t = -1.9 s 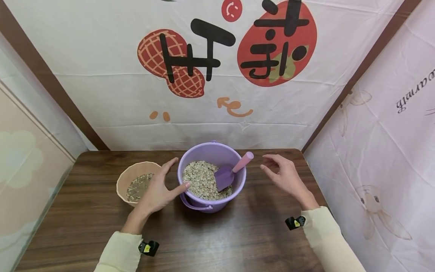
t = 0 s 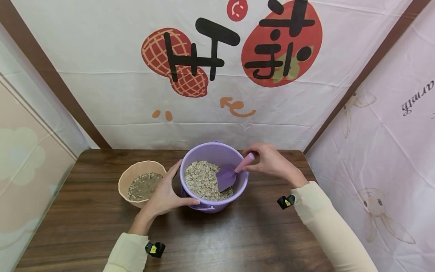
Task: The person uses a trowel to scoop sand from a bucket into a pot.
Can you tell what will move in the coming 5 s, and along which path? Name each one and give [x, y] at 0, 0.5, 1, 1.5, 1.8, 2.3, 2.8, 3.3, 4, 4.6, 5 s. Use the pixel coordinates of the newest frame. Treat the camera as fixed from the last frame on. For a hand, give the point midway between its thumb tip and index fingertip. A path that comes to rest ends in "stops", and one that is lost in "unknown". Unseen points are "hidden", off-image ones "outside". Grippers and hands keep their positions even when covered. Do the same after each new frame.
purple trowel with pink handle: [234, 172] [234, 173] [234, 174] [234, 172] [237, 170] [239, 166] [237, 173] [229, 175] [226, 176] [225, 177] [221, 173]
right hand: [234, 164] [233, 166] [233, 168] [234, 168] [238, 169] [243, 168] [241, 173] [233, 174] [229, 175] [227, 175] [224, 173]

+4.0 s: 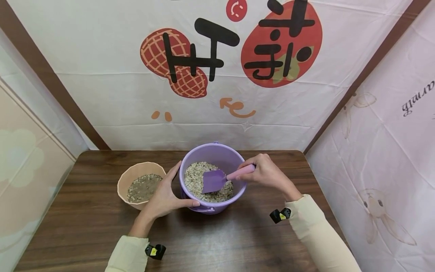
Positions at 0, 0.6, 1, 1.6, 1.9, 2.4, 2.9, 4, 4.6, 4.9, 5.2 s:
purple trowel with pink handle: [226, 178] [225, 178] [221, 175] [219, 173] [218, 173] [222, 170] [229, 167] [230, 167] [230, 167] [225, 166] [210, 166]
right hand: [228, 176] [227, 176] [223, 174] [222, 173] [221, 172] [226, 169] [235, 168] [236, 169] [236, 169] [231, 168] [219, 168]

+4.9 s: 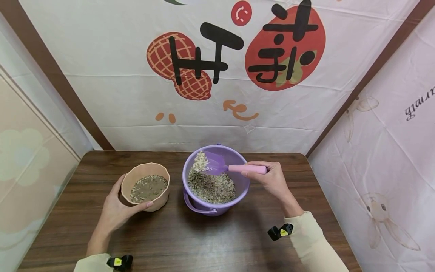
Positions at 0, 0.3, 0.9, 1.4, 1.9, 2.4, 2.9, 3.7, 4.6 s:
purple trowel with pink handle: [228, 168] [213, 168] [182, 171] [168, 174] [161, 176] [156, 177] [155, 178] [160, 177] [184, 168]
right hand: [234, 170] [222, 170] [188, 171] [172, 173] [163, 174] [156, 174] [153, 175] [157, 176] [190, 170]

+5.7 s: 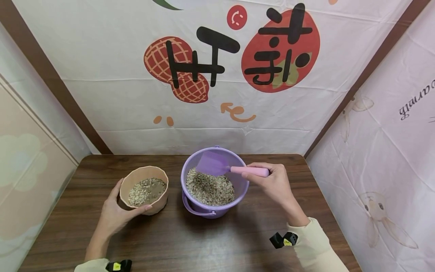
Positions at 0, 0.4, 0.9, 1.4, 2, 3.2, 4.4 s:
purple trowel with pink handle: [230, 168] [238, 174] [239, 175] [239, 176] [239, 176] [238, 179] [226, 177]
right hand: [235, 172] [242, 176] [244, 177] [244, 177] [244, 177] [241, 180] [226, 175]

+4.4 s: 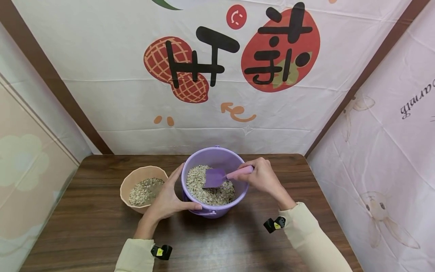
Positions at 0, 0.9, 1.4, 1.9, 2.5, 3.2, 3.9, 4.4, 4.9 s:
purple trowel with pink handle: [226, 177] [223, 176] [220, 176] [220, 175] [219, 175] [219, 173] [226, 170] [232, 169] [233, 169]
right hand: [226, 175] [222, 174] [221, 174] [221, 174] [221, 174] [222, 174] [232, 172] [238, 171] [238, 171]

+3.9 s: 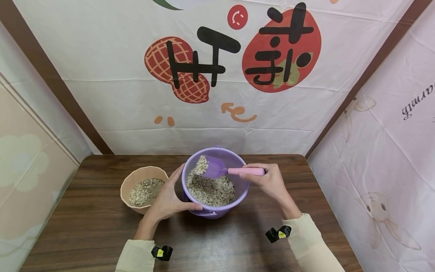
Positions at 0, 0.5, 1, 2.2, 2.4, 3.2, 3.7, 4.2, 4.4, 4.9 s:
purple trowel with pink handle: [227, 171] [233, 170] [233, 170] [231, 169] [231, 170] [232, 170] [230, 170] [210, 171] [200, 171] [182, 171]
right hand: [233, 172] [238, 172] [239, 172] [237, 172] [237, 172] [238, 172] [236, 172] [217, 173] [207, 173] [188, 173]

